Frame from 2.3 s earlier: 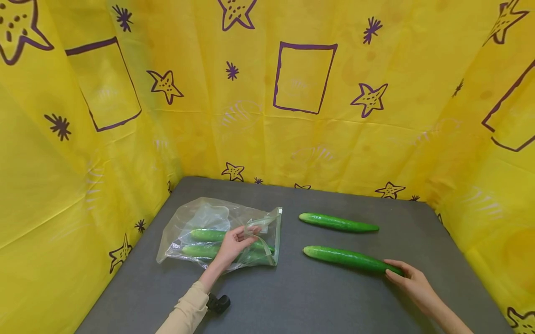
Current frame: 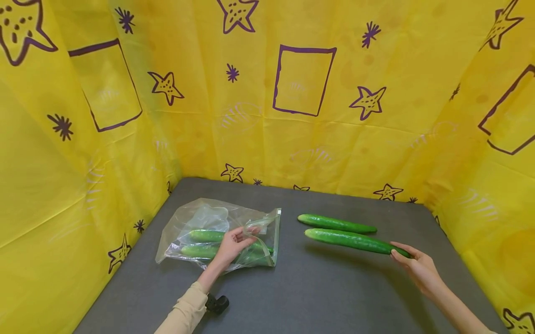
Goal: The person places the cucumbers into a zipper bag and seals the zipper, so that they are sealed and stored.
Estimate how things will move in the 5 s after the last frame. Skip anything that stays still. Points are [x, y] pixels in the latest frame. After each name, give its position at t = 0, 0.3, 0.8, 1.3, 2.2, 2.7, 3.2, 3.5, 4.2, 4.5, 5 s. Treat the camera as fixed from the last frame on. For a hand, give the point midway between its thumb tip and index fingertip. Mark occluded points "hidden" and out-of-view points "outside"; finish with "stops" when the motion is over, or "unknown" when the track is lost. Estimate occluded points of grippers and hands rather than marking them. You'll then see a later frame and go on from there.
green cucumber: [354, 241] [348, 245] [335, 246] [321, 246] [305, 244] [296, 244] [286, 243] [277, 240] [263, 235] [255, 233] [246, 231]
right hand: [389, 250] [381, 252] [364, 251] [351, 251] [334, 249] [327, 251] [316, 252] [306, 250] [289, 243] [281, 243] [272, 242]

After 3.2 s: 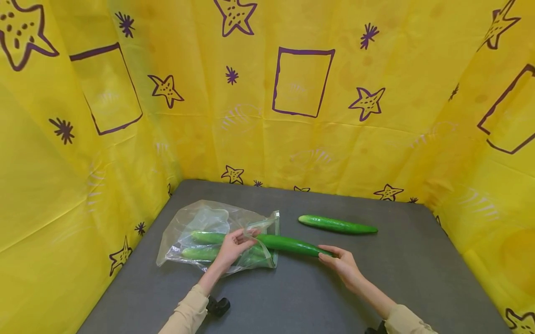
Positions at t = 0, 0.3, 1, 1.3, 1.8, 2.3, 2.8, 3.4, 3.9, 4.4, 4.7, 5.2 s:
green cucumber: [287, 244] [277, 242] [263, 237] [256, 234] [246, 233] [241, 231] [235, 229] stops
right hand: [317, 253] [307, 251] [289, 244] [281, 244] [272, 243] [266, 243] [260, 243] [259, 243] [266, 244] [271, 247] [273, 250] [282, 249]

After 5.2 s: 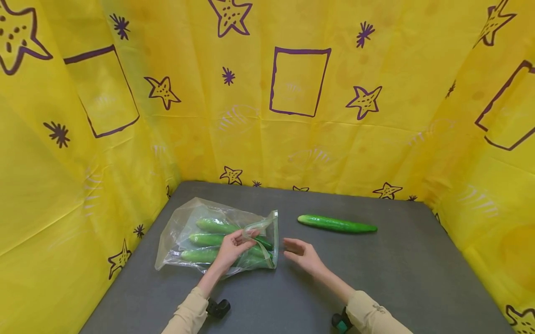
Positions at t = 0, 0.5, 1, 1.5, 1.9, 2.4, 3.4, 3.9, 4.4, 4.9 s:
right hand: [281, 249] [308, 246] [345, 238] [369, 235] [377, 232] [373, 229] [358, 238] [357, 240] [357, 241] [364, 240]

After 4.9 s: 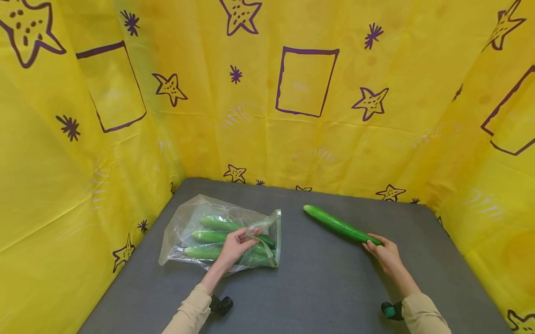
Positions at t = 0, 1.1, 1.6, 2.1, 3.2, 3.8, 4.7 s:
green cucumber: [341, 227] [344, 230] [336, 235] [320, 239] [299, 239] [289, 236] [269, 228]
right hand: [367, 241] [371, 240] [366, 243] [350, 244] [327, 246] [315, 246] [290, 238]

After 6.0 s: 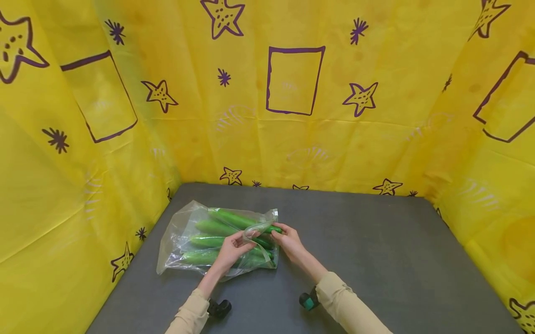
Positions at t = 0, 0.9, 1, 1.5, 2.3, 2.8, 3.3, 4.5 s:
clear plastic zipper bag: [217, 239] [217, 240] [218, 240] [219, 241] [222, 245] [222, 245] [221, 245] [258, 260]
green cucumber: [232, 231] [232, 231] [232, 231] [232, 231] [232, 231] [232, 231] [232, 231] [248, 251]
green cucumber: [244, 223] [243, 222] [242, 222] [242, 222] [242, 222] [242, 222] [242, 222] [245, 235]
left hand: [253, 240] [253, 240] [253, 240] [257, 243] [265, 231] [274, 216] [277, 216] [272, 201]
right hand: [267, 229] [274, 234] [278, 236] [288, 250] [285, 277] [267, 293] [261, 293] [321, 265]

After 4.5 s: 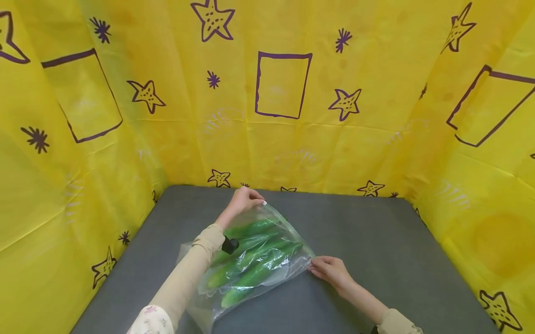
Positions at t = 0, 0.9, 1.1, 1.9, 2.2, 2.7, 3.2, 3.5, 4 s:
clear plastic zipper bag: [247, 262] [279, 238] [283, 232] [292, 229] [293, 231] [298, 232] [297, 233] [293, 233] [284, 233]
green cucumber: [237, 252] [269, 245] [276, 244] [284, 246] hidden hidden hidden hidden hidden
green cucumber: [234, 237] [259, 232] [265, 235] [274, 239] hidden hidden hidden hidden hidden
left hand: [261, 202] [241, 169] [237, 166] [235, 179] [239, 179] [246, 180] [247, 185] [235, 182] [224, 182]
right hand: [308, 264] [341, 197] [349, 189] [371, 187] [321, 175] [252, 182] [251, 192] [270, 194] [308, 201]

